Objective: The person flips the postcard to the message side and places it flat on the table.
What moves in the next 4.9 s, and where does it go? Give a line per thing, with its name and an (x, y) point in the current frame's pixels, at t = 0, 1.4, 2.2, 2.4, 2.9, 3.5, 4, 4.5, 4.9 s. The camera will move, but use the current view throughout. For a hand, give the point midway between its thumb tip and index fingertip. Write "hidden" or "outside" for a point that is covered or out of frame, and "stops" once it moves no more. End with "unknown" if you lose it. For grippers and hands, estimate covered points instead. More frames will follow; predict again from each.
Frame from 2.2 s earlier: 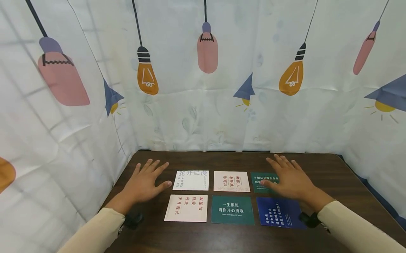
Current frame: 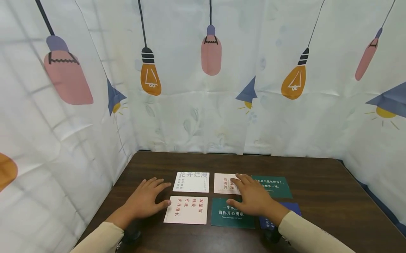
pink postcard with red writing: (187, 209) (187, 209) (187, 209) (187, 210) (187, 209) (186, 208) (186, 207) (188, 203) (188, 200)
left hand: (163, 194) (165, 201) (165, 203) (165, 204) (165, 205) (164, 204) (164, 203) (163, 198) (163, 197)
right hand: (223, 193) (206, 203) (199, 207) (198, 208) (197, 208) (197, 208) (198, 205) (200, 200) (201, 202)

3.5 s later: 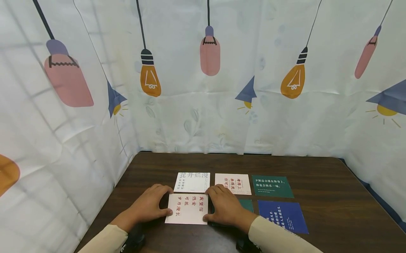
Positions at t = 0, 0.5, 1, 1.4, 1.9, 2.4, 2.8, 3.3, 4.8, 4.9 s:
pink postcard with red writing: (187, 209) (187, 207) (189, 204) (189, 201) (189, 199) (190, 198) (188, 199) (189, 202) (188, 209) (188, 209)
left hand: (165, 205) (165, 203) (164, 198) (164, 198) (163, 200) (165, 200) (161, 202) (160, 207) (162, 214) (162, 214)
right hand: (198, 209) (199, 205) (200, 200) (201, 203) (201, 203) (202, 203) (203, 203) (203, 207) (199, 216) (199, 217)

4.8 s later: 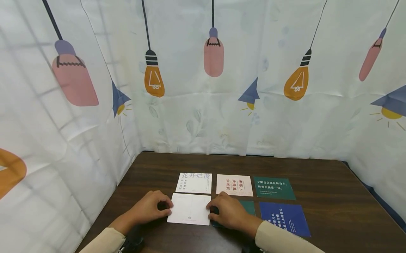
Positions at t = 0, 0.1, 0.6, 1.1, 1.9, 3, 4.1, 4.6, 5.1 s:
green postcard with white writing: (248, 207) (248, 207) (248, 207) (248, 207) (248, 207) (248, 207) (248, 207) (235, 214) (234, 214)
left hand: (164, 213) (164, 214) (163, 215) (166, 213) (179, 207) (198, 210) (212, 212) stops
right hand: (201, 216) (201, 217) (201, 218) (204, 216) (216, 210) (231, 211) (242, 212) stops

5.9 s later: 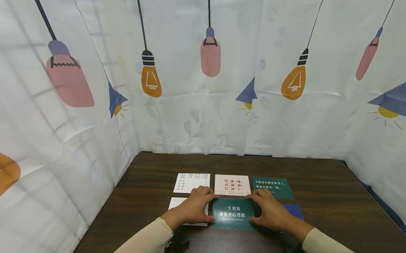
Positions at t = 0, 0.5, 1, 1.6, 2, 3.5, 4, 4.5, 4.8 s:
right hand: (241, 212) (242, 212) (244, 207) (245, 212) (246, 211) (249, 213) (248, 214) (245, 219) (245, 221)

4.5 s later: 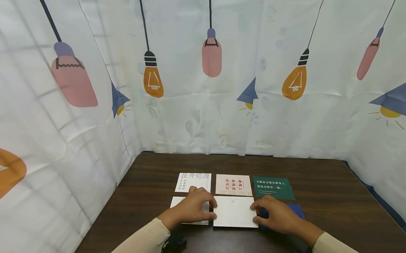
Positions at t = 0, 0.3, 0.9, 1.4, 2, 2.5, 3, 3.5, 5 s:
green postcard with white writing: (235, 212) (234, 212) (234, 212) (222, 205) stops
blue postcard with white writing: (295, 211) (295, 211) (295, 211) (295, 211) (295, 211) (295, 211) (295, 211) (295, 211) (282, 218)
left hand: (210, 216) (209, 217) (210, 217) (211, 215) (225, 215) (236, 217) (243, 219) (253, 219) (263, 218)
right hand: (246, 219) (246, 220) (245, 221) (247, 220) (258, 215) (265, 217) (273, 217) (279, 217) (292, 220)

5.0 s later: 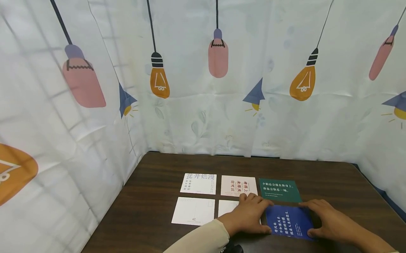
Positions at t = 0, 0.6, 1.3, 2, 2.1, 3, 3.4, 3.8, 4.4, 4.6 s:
blue postcard with white writing: (289, 221) (287, 220) (289, 217) (291, 213) (291, 212) (293, 211) (292, 211) (293, 216) (289, 215) (289, 215)
left hand: (269, 220) (267, 217) (268, 215) (265, 208) (264, 213) (264, 211) (264, 210) (264, 214) stops
right hand: (299, 223) (297, 222) (299, 218) (306, 210) (306, 213) (308, 219) stops

